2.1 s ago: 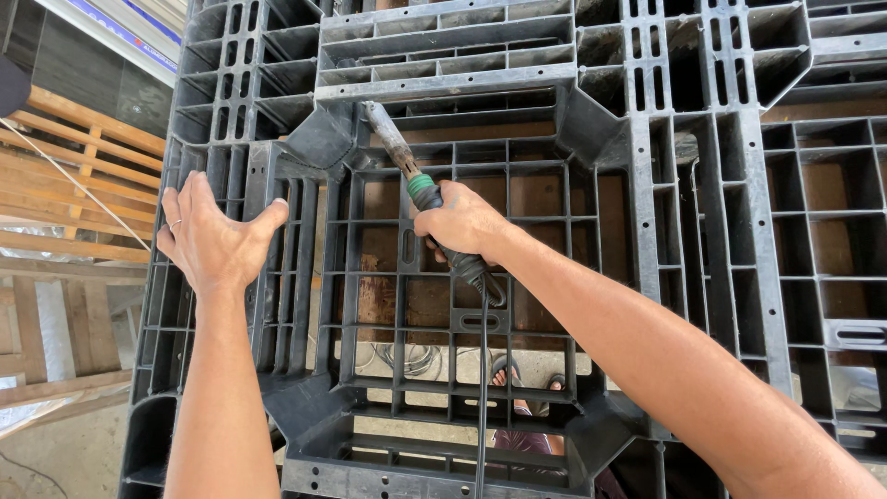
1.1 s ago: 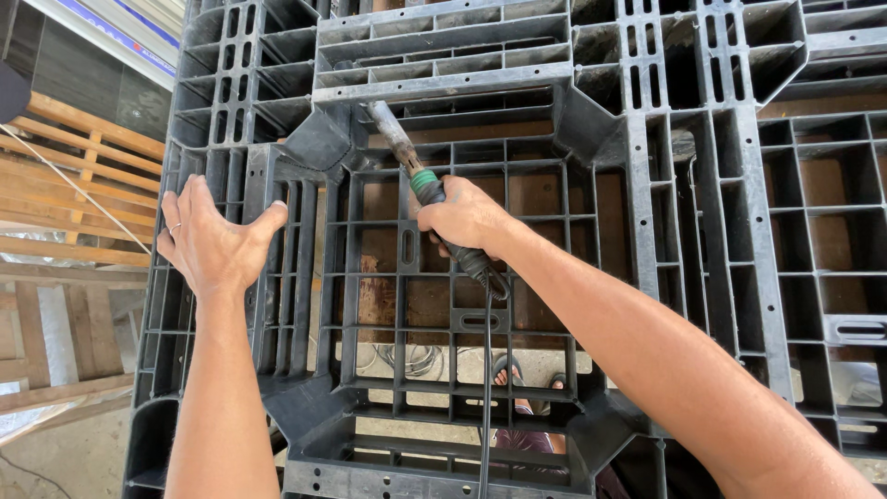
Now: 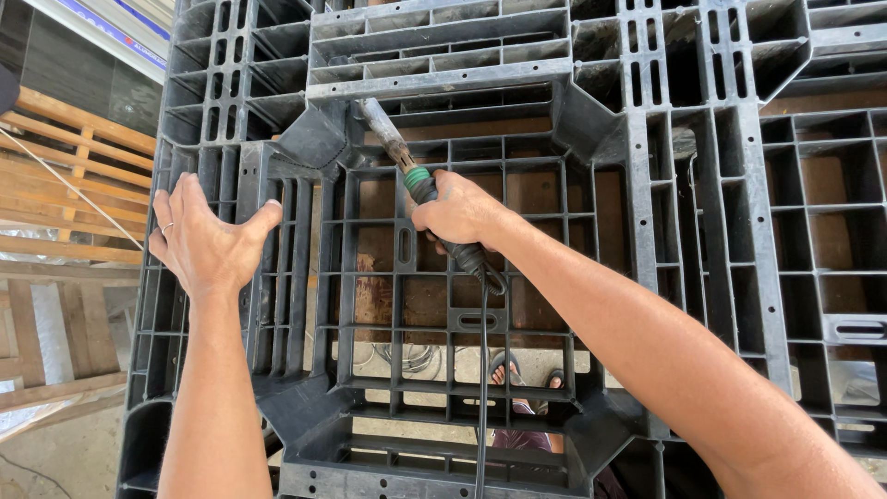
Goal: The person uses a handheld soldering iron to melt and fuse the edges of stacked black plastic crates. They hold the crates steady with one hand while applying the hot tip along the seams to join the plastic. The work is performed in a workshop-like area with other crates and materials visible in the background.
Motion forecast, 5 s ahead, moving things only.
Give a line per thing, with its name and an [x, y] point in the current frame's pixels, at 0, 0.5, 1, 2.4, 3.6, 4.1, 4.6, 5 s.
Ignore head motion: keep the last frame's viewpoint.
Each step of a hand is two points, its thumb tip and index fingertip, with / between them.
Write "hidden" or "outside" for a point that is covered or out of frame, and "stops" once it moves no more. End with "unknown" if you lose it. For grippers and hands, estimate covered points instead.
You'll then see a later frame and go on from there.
right hand: [417, 221]/[420, 206] [420, 217]/[426, 206] [420, 216]/[424, 200] [424, 213]/[424, 196] [428, 207]/[431, 196] [427, 212]/[432, 196] [431, 213]/[434, 197] [434, 212]/[439, 196]

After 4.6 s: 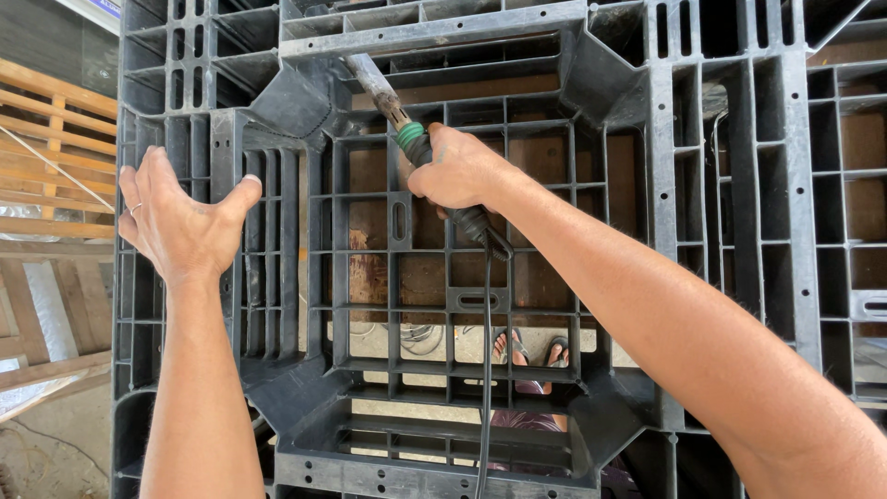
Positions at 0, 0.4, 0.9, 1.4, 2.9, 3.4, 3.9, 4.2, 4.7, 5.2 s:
soldering iron with green and black handle: [410, 136] [412, 136] [418, 133] [427, 124] [429, 116] [423, 138] [425, 131] [422, 127] [428, 122] [428, 120]
right hand: [419, 184]/[424, 166] [423, 184]/[429, 165] [431, 178]/[434, 153] [417, 153]/[443, 150] [437, 142]/[454, 134] [433, 172]/[446, 146] [435, 164]/[447, 134] [433, 158]/[445, 138] [438, 153]/[451, 129] [441, 152]/[450, 117]

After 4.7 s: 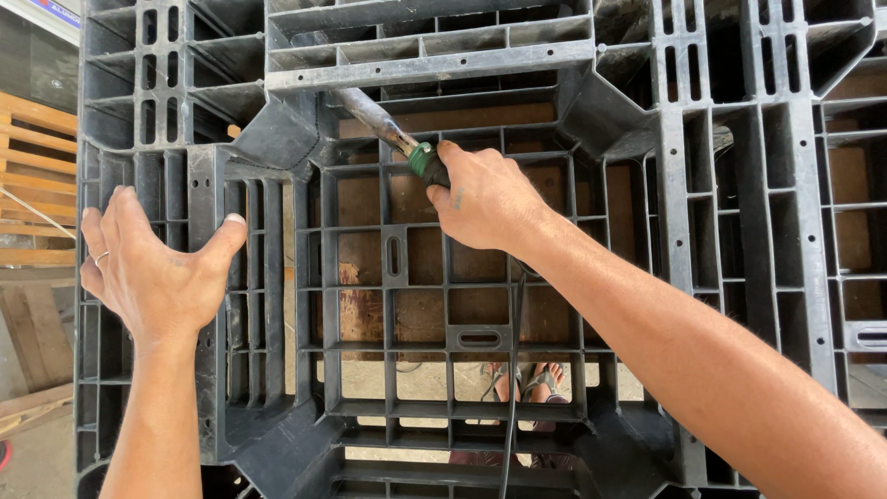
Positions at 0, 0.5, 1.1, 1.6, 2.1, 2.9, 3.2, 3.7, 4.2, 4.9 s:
right hand: [435, 192]/[447, 165] [437, 191]/[445, 153] [438, 187]/[451, 167] [441, 192]/[449, 155] [439, 201]/[450, 187] [437, 209]/[449, 194] [432, 205]/[447, 192] [440, 207]/[454, 195] [445, 203]/[455, 189] [443, 180]/[456, 175]

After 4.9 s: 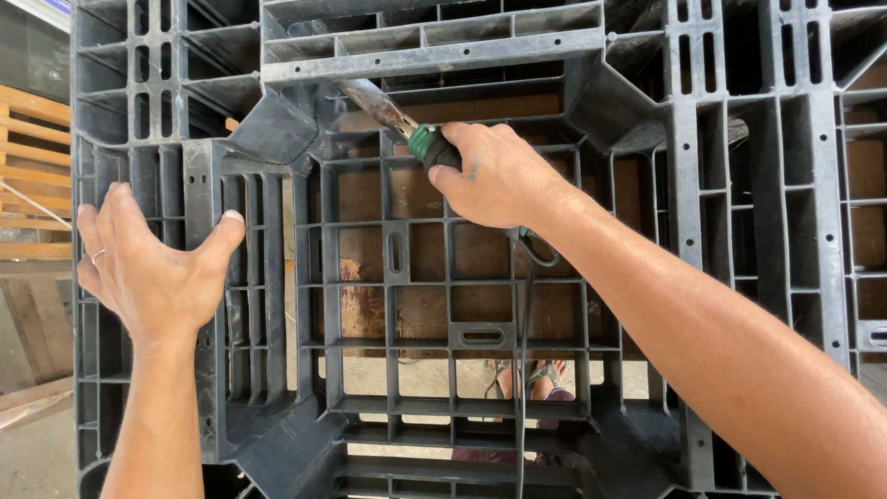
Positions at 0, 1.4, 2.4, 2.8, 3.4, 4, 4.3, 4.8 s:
soldering iron with green and black handle: [423, 141] [428, 143] [430, 173] [420, 183] [422, 184] [424, 191] [424, 195] [421, 184]
right hand: [439, 173]/[453, 167] [446, 178]/[456, 162] [454, 209]/[461, 190] [436, 220]/[450, 209] [439, 219]/[454, 203] [441, 227]/[455, 207] [441, 231]/[454, 207] [434, 221]/[451, 212]

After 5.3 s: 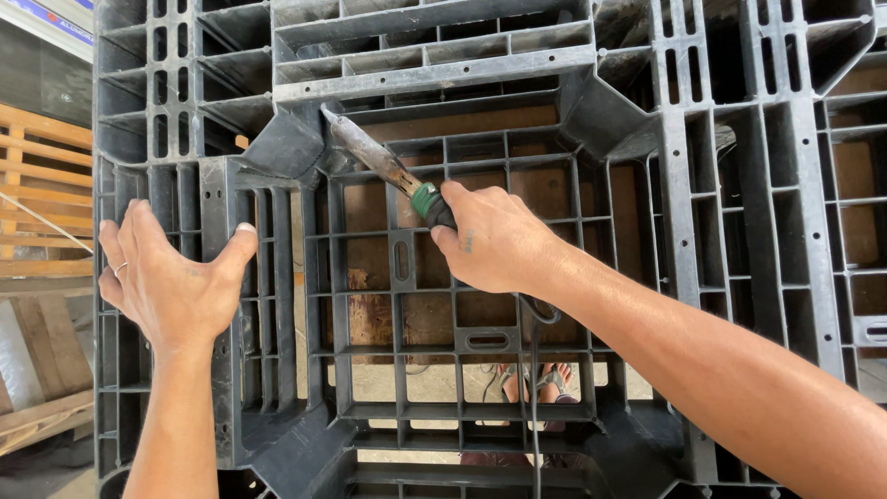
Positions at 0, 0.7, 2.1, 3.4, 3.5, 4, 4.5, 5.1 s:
soldering iron with green and black handle: [425, 200] [420, 180] [418, 172] [423, 165] [426, 175] [433, 198] [422, 161] [431, 156]
right hand: [442, 234]/[459, 224] [433, 217]/[448, 196] [431, 206]/[449, 199] [438, 196]/[454, 195] [445, 209]/[457, 203] [453, 230]/[466, 222] [436, 191]/[446, 175] [443, 186]/[456, 180]

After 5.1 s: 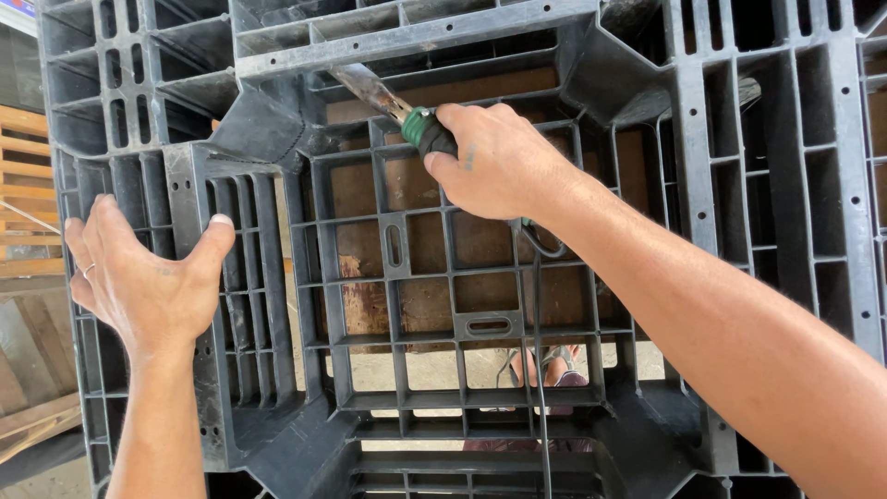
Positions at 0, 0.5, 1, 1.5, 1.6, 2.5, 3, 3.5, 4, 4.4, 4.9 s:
soldering iron with green and black handle: [419, 126] [415, 167] [408, 162] [410, 162] [411, 161] [399, 139] [406, 143] stops
right hand: [434, 160]/[448, 152] [437, 204]/[448, 179] [425, 200]/[436, 173] [430, 201]/[439, 169] [431, 200]/[441, 172] [420, 181]/[435, 164] [428, 185]/[443, 173] [428, 180]/[444, 163] [428, 186]/[441, 163] [430, 186]/[440, 142] [429, 183]/[437, 133]

